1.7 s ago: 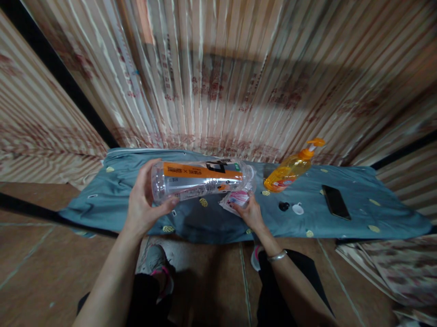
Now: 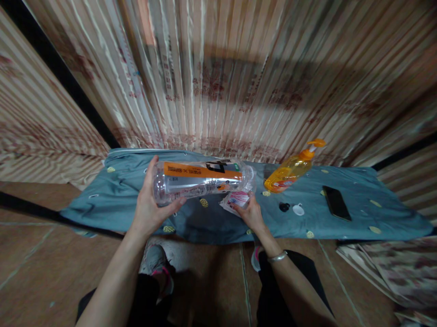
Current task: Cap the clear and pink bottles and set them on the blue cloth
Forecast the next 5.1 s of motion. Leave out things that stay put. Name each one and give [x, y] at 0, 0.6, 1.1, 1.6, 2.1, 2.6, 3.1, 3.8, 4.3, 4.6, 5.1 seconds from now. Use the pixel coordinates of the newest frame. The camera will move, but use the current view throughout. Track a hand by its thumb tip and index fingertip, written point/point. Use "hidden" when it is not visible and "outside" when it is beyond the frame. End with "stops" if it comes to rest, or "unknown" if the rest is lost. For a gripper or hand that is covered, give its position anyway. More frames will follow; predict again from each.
left hand: [188, 196]/[161, 157] [185, 196]/[161, 166] stops

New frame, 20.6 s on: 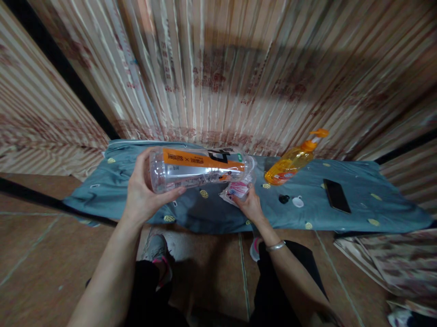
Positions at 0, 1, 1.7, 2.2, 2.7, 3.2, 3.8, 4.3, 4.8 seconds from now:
right hand: [231, 196]/[242, 187] [231, 196]/[241, 186] [231, 195]/[248, 178] [238, 192]/[258, 171] [258, 176]/[269, 152] [246, 174]/[246, 152] stops

